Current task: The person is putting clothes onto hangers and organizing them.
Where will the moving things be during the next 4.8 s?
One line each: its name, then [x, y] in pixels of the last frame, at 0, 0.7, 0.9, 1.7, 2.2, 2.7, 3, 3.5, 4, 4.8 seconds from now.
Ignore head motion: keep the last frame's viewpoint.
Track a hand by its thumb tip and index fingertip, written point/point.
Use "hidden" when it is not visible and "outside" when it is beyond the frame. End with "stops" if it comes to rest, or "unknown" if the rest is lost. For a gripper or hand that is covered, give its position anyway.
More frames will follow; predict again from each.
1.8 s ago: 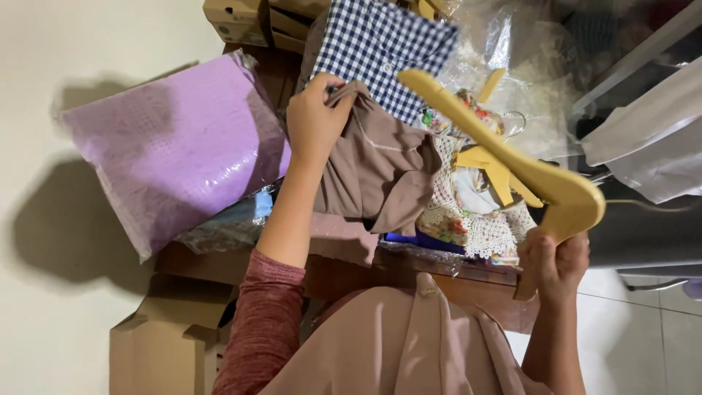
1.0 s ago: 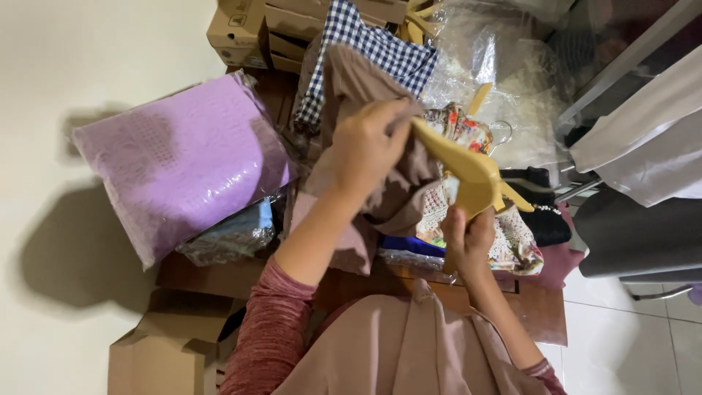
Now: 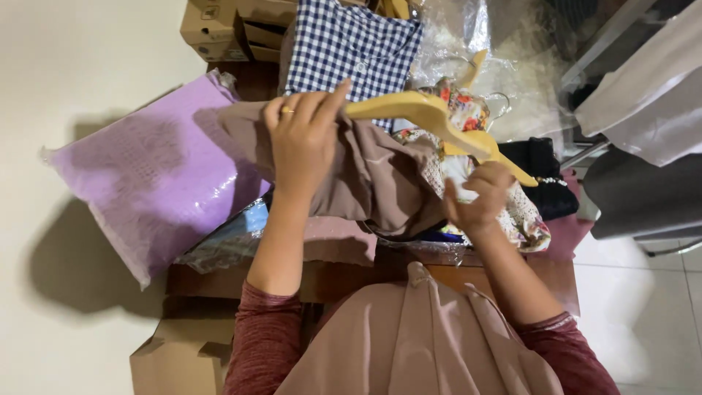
wooden hanger: [422, 110] [362, 85] [358, 76] [365, 59] [368, 59] [337, 69] [310, 20] [445, 63] [452, 99] [453, 103]
brown zippered garment: [362, 176] [350, 161] [346, 154] [331, 141] [343, 152] [324, 153] [353, 135] [394, 163] [387, 151] [382, 144]
left hand: [331, 109]/[346, 84] [286, 106]/[299, 69] [272, 97]/[288, 61] [268, 80]/[285, 48] [274, 107]/[285, 80] [263, 126]/[263, 92] [257, 109]/[235, 66] [373, 103]/[379, 60] [400, 198]/[397, 167] [385, 198]/[378, 183]
right hand: [447, 175]/[467, 178] [470, 155]/[469, 152] [466, 158]/[469, 149] [440, 150]/[460, 140] [446, 128]/[446, 143] [387, 177]/[396, 180] [478, 121]/[503, 94] [485, 178]/[495, 164] [483, 174]/[498, 160] [416, 194]/[413, 188]

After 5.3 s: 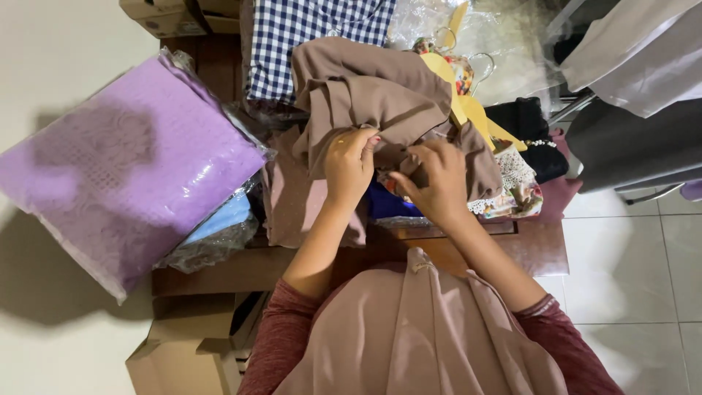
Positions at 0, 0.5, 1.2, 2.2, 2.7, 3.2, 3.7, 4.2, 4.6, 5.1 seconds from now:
wooden hanger: [441, 70] [441, 70] [441, 70] [441, 70] [493, 63] [486, 79] stops
brown zippered garment: [378, 110] [372, 109] [370, 117] [370, 144] [393, 130] [411, 120] [421, 123] [412, 67] stops
pink dotted blouse: [298, 197] [298, 197] [298, 197] [298, 197] [298, 197] [298, 197] [301, 210] [278, 207] [398, 151] [355, 172]
left hand: [374, 137]/[374, 132] [361, 138]/[360, 134] [375, 175]/[367, 170] [358, 216]/[351, 211] [365, 197]/[353, 183] [391, 189]/[384, 174] [314, 181]/[271, 165] [274, 205]/[274, 195] [368, 109]/[362, 97] [403, 169]/[406, 161]
right hand: [403, 169]/[415, 148] [391, 168]/[392, 145] [390, 168]/[391, 162] [451, 120]/[457, 116] [485, 143]/[491, 123] [398, 159]/[403, 125] [379, 153]/[381, 119] [380, 151]/[382, 118] [444, 116]/[434, 101] [437, 154]/[445, 146]

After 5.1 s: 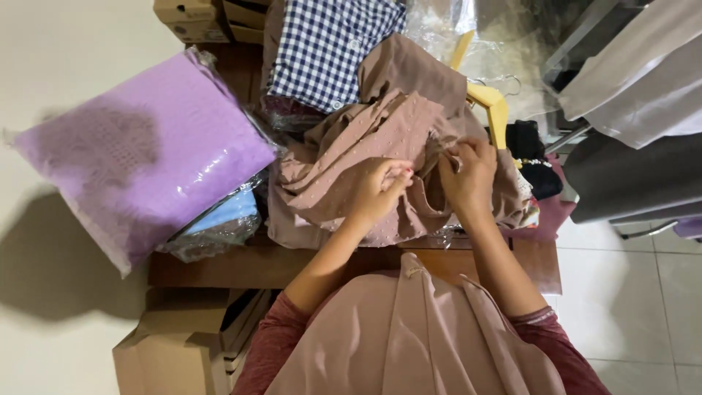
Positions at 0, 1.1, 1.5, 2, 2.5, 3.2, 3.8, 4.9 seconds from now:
pink dotted blouse: [362, 165] [357, 168] [370, 170] [376, 141] [380, 132] [356, 149] [368, 151] [335, 157]
wooden hanger: [461, 50] [461, 50] [461, 50] [461, 50] [461, 50] [518, 58] [576, 75] [445, 122]
left hand: [405, 171]/[409, 165] [413, 177]/[415, 161] [434, 145]/[440, 121] [418, 117]/[418, 120] [399, 147]/[398, 134] [365, 149]/[365, 144] [383, 136]/[378, 118] [422, 167]/[430, 157]
right hand: [439, 160]/[446, 152] [426, 184]/[428, 173] [433, 166]/[427, 136] [473, 136]/[464, 133] [484, 59]/[477, 48] [560, 20]/[562, 24] [657, 88]/[656, 83] [423, 207]/[434, 178]

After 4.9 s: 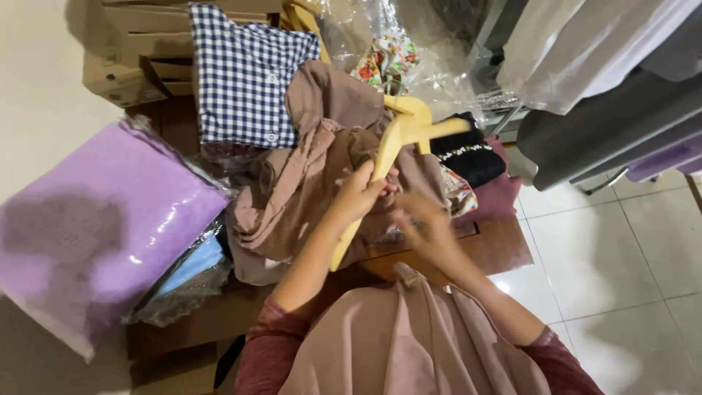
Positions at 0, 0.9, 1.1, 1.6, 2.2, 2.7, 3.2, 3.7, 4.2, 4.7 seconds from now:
pink dotted blouse: [302, 192] [338, 203] [332, 201] [320, 205] [323, 163] [322, 199] [304, 129] [265, 152] [270, 180] [273, 199]
wooden hanger: [400, 134] [494, 167] [484, 164] [492, 161] [499, 145] [436, 168] [456, 124] [376, 92] [332, 66] [282, 114]
left hand: [389, 180]/[395, 169] [338, 123]/[333, 122] [316, 117]/[309, 112] [289, 104]/[281, 105] [437, 72]/[438, 66] [307, 101]/[302, 75] [309, 158]/[296, 128] [255, 201]/[266, 196] [334, 260]/[330, 253] [260, 212]/[265, 209]
right hand: [399, 218]/[402, 190] [502, 213]/[495, 211] [488, 207]/[485, 207] [492, 207]/[485, 204] [471, 199]/[468, 200] [444, 208]/[443, 202] [424, 176]/[416, 181] [366, 165]/[362, 172] [334, 136]/[332, 133] [304, 176]/[304, 161]

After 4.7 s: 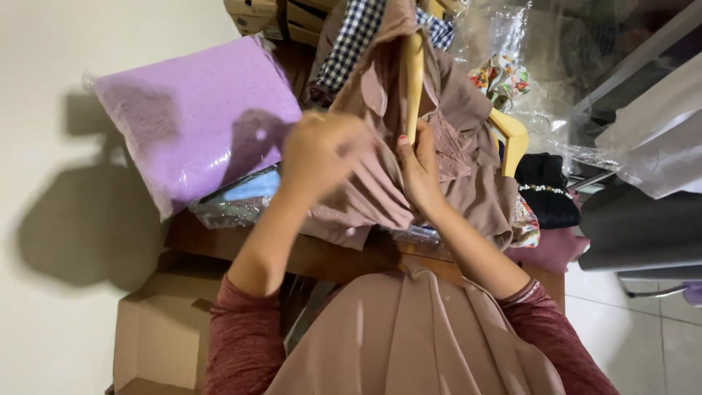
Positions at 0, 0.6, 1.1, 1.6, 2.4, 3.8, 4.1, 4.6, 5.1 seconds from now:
pink dotted blouse: [373, 143] [366, 144] [367, 148] [368, 144] [370, 141] [378, 142] [376, 142] [374, 147] [381, 164]
wooden hanger: [414, 71] [309, 129] [309, 129] [309, 129] [309, 129] [309, 129] [309, 129] [309, 129] hidden
left hand: [368, 144]/[374, 143] [352, 184]/[355, 175] [384, 196]/[379, 177] [360, 173]/[362, 167] [358, 174]/[359, 169] [359, 182]/[356, 170] [368, 179]/[360, 162] [359, 174]/[356, 163] [330, 167]/[324, 165]
right hand: [400, 137]/[405, 125] [372, 184]/[355, 169] [391, 172]/[393, 164] [365, 191]/[369, 182] [370, 193]/[372, 181] [369, 180]/[370, 170] [374, 171]/[372, 168] [374, 179]/[373, 170] [411, 172]/[407, 166]

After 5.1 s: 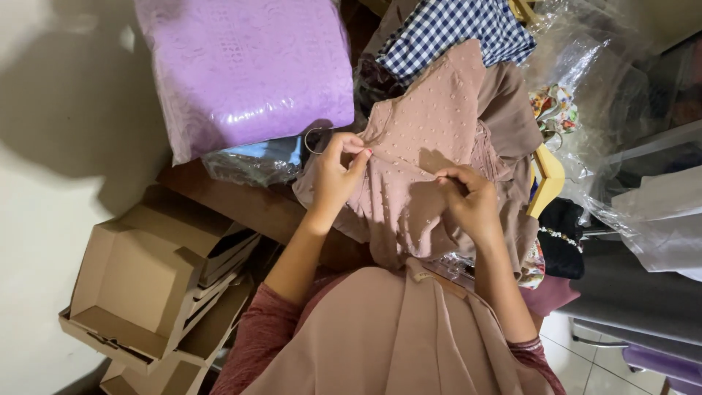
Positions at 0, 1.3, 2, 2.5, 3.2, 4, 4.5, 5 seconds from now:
wooden hanger: [551, 171] [551, 171] [551, 171] [551, 171] [551, 171] [545, 173] [492, 156] [456, 148]
brown zippered garment: [512, 159] [512, 159] [512, 159] [512, 159] [512, 159] [531, 159] [553, 149] [531, 188]
pink dotted blouse: [417, 165] [436, 198] [427, 208] [436, 208] [442, 197] [422, 179] [400, 175] [383, 171]
wooden hanger: hidden [687, 259] [666, 224] [683, 205] outside [683, 163] [646, 173] [578, 165]
left hand: [364, 151]/[358, 147] [455, 125]/[503, 85] [436, 134]/[462, 124] [428, 143]/[445, 125] [424, 117]/[427, 95] [483, 220]/[478, 197] [490, 218]/[479, 192] [469, 197]/[453, 176]
right hand: [445, 181]/[443, 175] [521, 266]/[520, 243] [492, 256]/[512, 233] [497, 254]/[507, 230] [496, 246]/[507, 233] [509, 219]/[522, 220] [488, 223]/[507, 216] [500, 204]/[517, 190]

